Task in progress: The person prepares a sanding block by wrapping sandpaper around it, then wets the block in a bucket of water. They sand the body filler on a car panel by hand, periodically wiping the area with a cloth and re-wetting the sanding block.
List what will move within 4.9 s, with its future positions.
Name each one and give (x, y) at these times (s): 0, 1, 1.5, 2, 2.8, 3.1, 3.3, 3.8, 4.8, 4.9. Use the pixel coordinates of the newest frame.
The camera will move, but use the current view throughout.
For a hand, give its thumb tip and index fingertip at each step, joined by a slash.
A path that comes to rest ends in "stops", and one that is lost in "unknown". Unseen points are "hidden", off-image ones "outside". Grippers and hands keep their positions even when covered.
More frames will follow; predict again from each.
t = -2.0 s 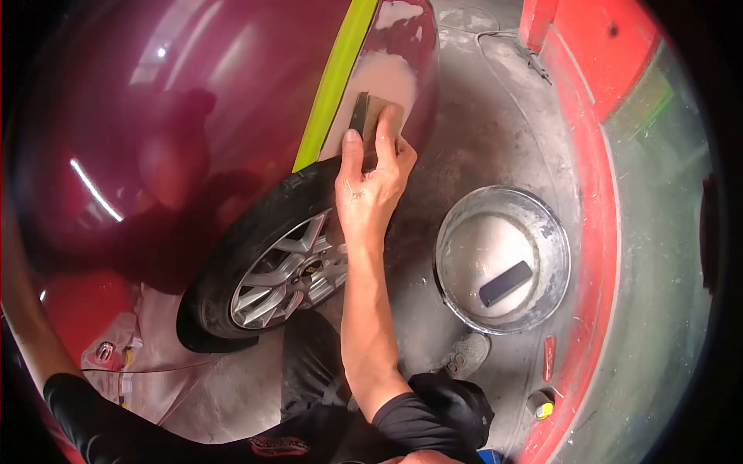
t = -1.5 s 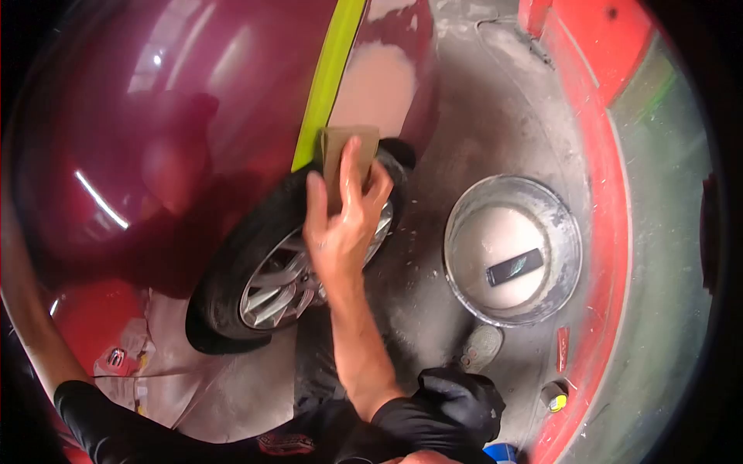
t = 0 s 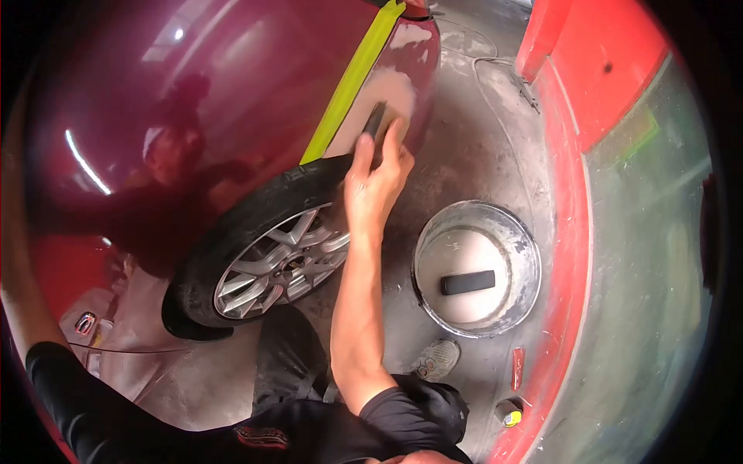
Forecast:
long sanding block wrapped in sandpaper: (376, 142) (375, 149) (346, 187) (384, 153) (342, 185) (342, 178) (357, 144) (336, 184) (423, 227) (439, 232)
right hand: (363, 141)/(397, 121) (348, 150)/(388, 125) (317, 181)/(362, 152) (370, 143)/(406, 126) (323, 178)/(359, 149) (314, 187)/(346, 156) (337, 157)/(371, 128) (316, 181)/(346, 149) (455, 209)/(458, 199) (476, 216)/(477, 206)

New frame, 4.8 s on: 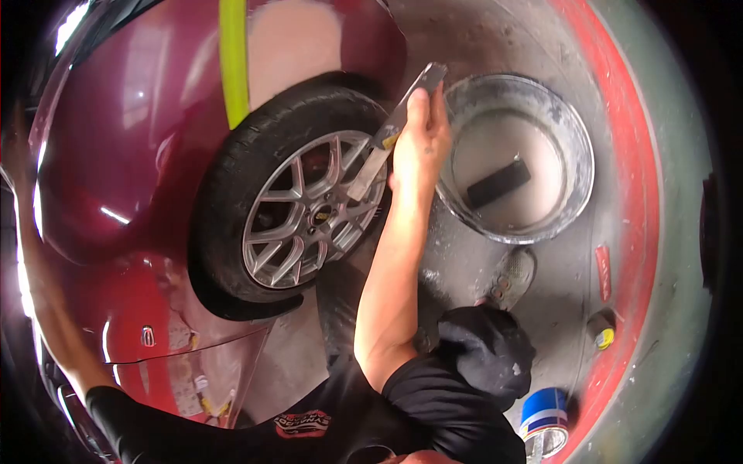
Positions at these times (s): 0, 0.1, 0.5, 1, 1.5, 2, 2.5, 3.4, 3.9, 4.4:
long sanding block wrapped in sandpaper: (397, 125) (415, 123) (448, 116) (434, 120) (439, 121) (443, 121) (448, 121) (566, 143) (551, 134) (536, 144)
left hand: (48, 95)/(50, 88) (74, 102)/(77, 92) (273, 110)/(281, 97) (274, 94)/(282, 90) (254, 112)/(270, 97) (232, 141)/(235, 126) (264, 127)/(268, 106) (505, 189)/(499, 187) (572, 210)/(572, 213) (513, 163)/(521, 169)
right hand: (416, 87)/(431, 78) (444, 84)/(455, 76) (489, 73)/(492, 66) (466, 76)/(476, 68) unknown

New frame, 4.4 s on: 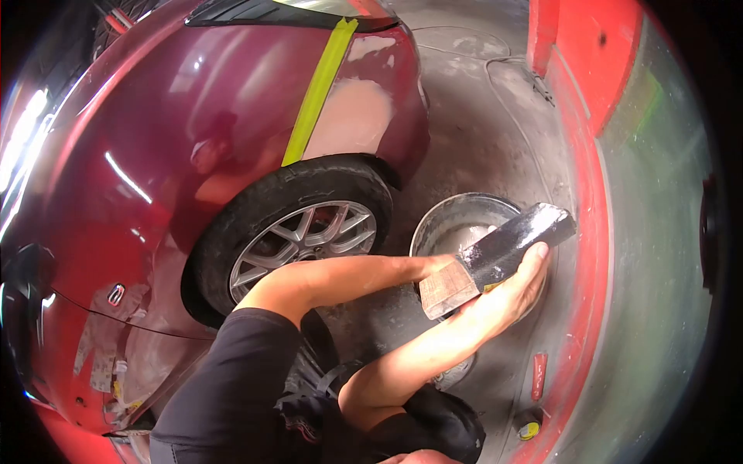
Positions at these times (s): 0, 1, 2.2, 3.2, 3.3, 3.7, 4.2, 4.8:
long sanding block wrapped in sandpaper: (497, 259) (323, 168) (341, 145) (330, 165) (326, 170) (333, 161) (312, 182) (328, 170)
blue-grey cloth: hidden (257, 63) (273, 85) (271, 90) (270, 90) (272, 93) stops
left hand: (479, 268)/(484, 274) (244, 74)/(254, 46) (257, 83)/(279, 71) (265, 92)/(273, 82) stops
right hand: (543, 247)/(541, 235) (302, 171)/(327, 143) (318, 155)/(341, 125) (310, 169)/(330, 139) (311, 169)/(331, 139) (312, 167)/(333, 138) (297, 182)/(318, 156) (307, 173)/(333, 147)

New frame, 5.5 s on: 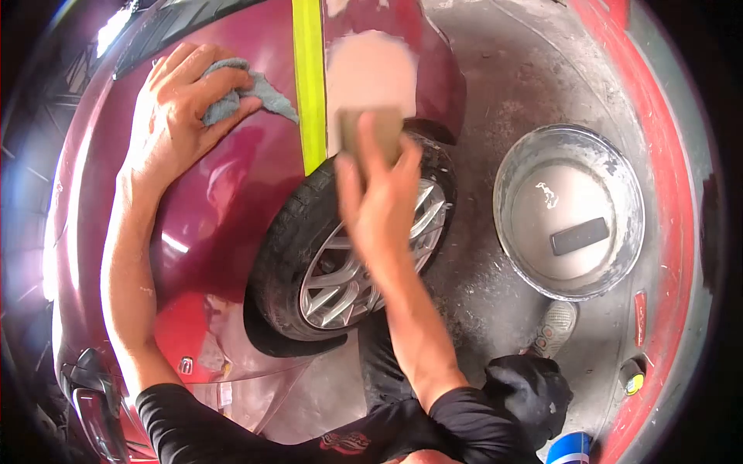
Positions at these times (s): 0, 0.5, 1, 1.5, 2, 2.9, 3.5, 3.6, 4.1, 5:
long sanding block wrapped in sandpaper: (371, 157) (362, 140) (353, 166) (356, 125) (351, 158) (359, 155) (370, 132) (358, 175) (385, 135) (358, 159)
left hand: (249, 100)/(240, 79) (244, 100)/(227, 92) (231, 106)/(218, 91) (233, 111)/(219, 94) (234, 108)/(220, 91) (237, 107)/(222, 89) (240, 106)/(226, 92) (241, 101)/(226, 89) (240, 103)/(226, 93) (236, 97)/(246, 76)
right hand: (345, 161)/(364, 113) (334, 158)/(352, 106) (333, 173)/(344, 124) (337, 148)/(350, 100) (329, 162)/(341, 113) (332, 171)/(347, 127) (340, 151)/(361, 106) (333, 175)/(349, 129) (362, 142)/(383, 102) (333, 167)/(347, 116)

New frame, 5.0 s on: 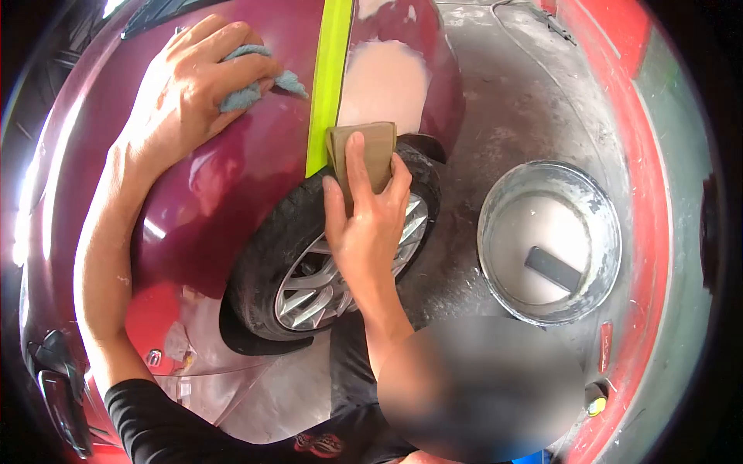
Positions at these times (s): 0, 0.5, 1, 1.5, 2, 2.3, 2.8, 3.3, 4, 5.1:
long sanding block wrapped in sandpaper: (363, 169) (386, 134) (357, 189) (385, 144) (361, 169) (362, 168) (380, 126) (354, 174) (355, 180) (378, 140)
left hand: (253, 83)/(270, 63) (252, 84)/(265, 64) (253, 86)/(272, 64) (251, 90)/(266, 69) (259, 81)/(274, 63) (258, 82)/(271, 64) (250, 93)/(266, 70) (246, 95)/(257, 73) (243, 97)/(259, 73) (251, 83)/(266, 64)
right hand: (336, 173)/(361, 124) (356, 145)/(383, 102) (328, 188)/(355, 144) (350, 155)/(382, 115) (335, 162)/(363, 114) (335, 166)/(362, 115) (351, 135)/(381, 92) (331, 174)/(357, 129) (331, 181)/(360, 138) (349, 144)/(378, 98)

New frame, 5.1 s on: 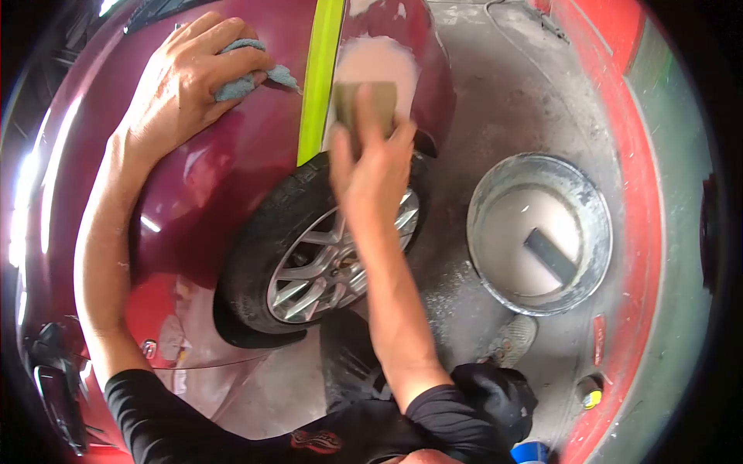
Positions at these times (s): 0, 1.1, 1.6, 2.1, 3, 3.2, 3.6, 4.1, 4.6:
long sanding block wrapped in sandpaper: (367, 130) (486, 197) (425, 273) (404, 310) (408, 311) (416, 308) (417, 311) (413, 307) (426, 304)
blue-grey cloth: (248, 77) (424, 190) (410, 295) (410, 337) (402, 333) (410, 333) (411, 338) (413, 337) (429, 336)
left hand: (247, 75)/(261, 58) (421, 198)/(431, 185) (392, 270)/(414, 266) (391, 306)/(418, 298) (395, 307)/(416, 306) (401, 307)/(423, 303) (402, 306)/(424, 303) (395, 302)/(421, 295) (405, 302)/(430, 291)
right hand: (339, 134)/(367, 90) (510, 161)/(520, 146) (407, 236)/(417, 222) (384, 285)/(390, 288) (373, 161)/(375, 129) (395, 155)/(401, 118) (368, 169)/(390, 119) (341, 174)/(347, 145) (366, 129)/(351, 136)

